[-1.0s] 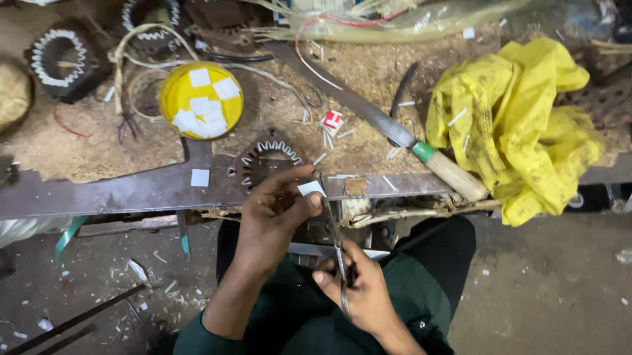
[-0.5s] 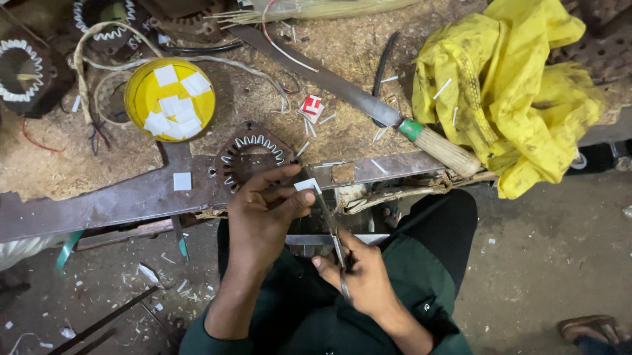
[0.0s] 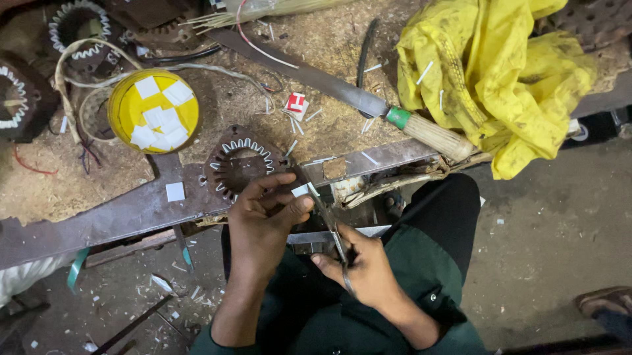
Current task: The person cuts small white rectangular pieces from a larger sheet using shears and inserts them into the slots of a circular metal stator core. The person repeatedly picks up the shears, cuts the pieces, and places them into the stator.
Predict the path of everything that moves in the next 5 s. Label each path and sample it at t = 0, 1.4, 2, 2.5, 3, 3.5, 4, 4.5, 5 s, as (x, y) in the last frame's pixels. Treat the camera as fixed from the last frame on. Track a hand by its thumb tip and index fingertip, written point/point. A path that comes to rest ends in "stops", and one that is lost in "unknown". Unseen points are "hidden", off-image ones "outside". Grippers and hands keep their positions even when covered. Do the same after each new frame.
large metal shears: (334, 230) (315, 92) (309, 96) stops
small white insulation piece: (301, 191) (286, 194) (307, 206) (305, 233) (301, 224) (288, 185) (292, 179) (296, 186) (293, 185)
circular metal stator core: (242, 169) (242, 169) (242, 169) (242, 169) (242, 169) (252, 169) (248, 173) (253, 180) (265, 184)
left hand: (307, 202)/(292, 179) (283, 201)/(281, 187) (292, 216)/(294, 204) (297, 236)/(298, 227) (290, 231)/(290, 216) (245, 154)/(241, 112) (243, 159)/(217, 118) (252, 170)/(225, 144) (260, 178)/(241, 157)
right hand: (317, 257)/(321, 223) (345, 139)/(324, 99) (322, 213)/(318, 201) (312, 239)/(307, 219) (308, 242)/(304, 209) (286, 194)/(286, 178) (290, 183)/(289, 171) (291, 187)/(294, 178) (308, 198)/(302, 189)

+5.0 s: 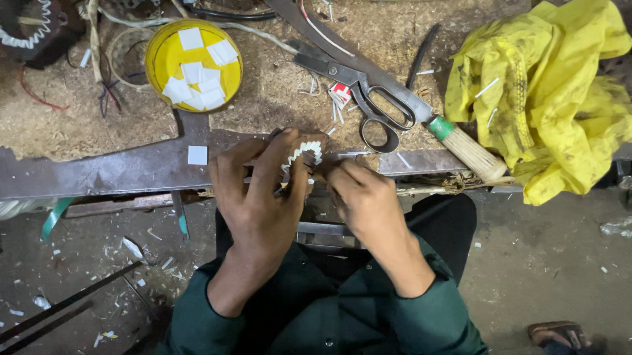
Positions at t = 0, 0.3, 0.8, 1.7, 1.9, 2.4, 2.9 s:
circular metal stator core: (298, 166) (297, 164) (299, 168) (298, 166) (317, 161) (319, 162) (335, 194)
left hand: (297, 158)/(290, 133) (295, 154)/(286, 129) (298, 160)/(289, 134) (292, 156)/(279, 130) (317, 161)/(327, 130) (307, 180)/(285, 124) (309, 192)/(298, 169)
right hand: (333, 188)/(331, 178) (330, 185)/(336, 168) (325, 181)/(325, 167) (324, 180)/(326, 167) (342, 176)/(347, 154) (340, 178)/(361, 120) (343, 190)/(373, 145)

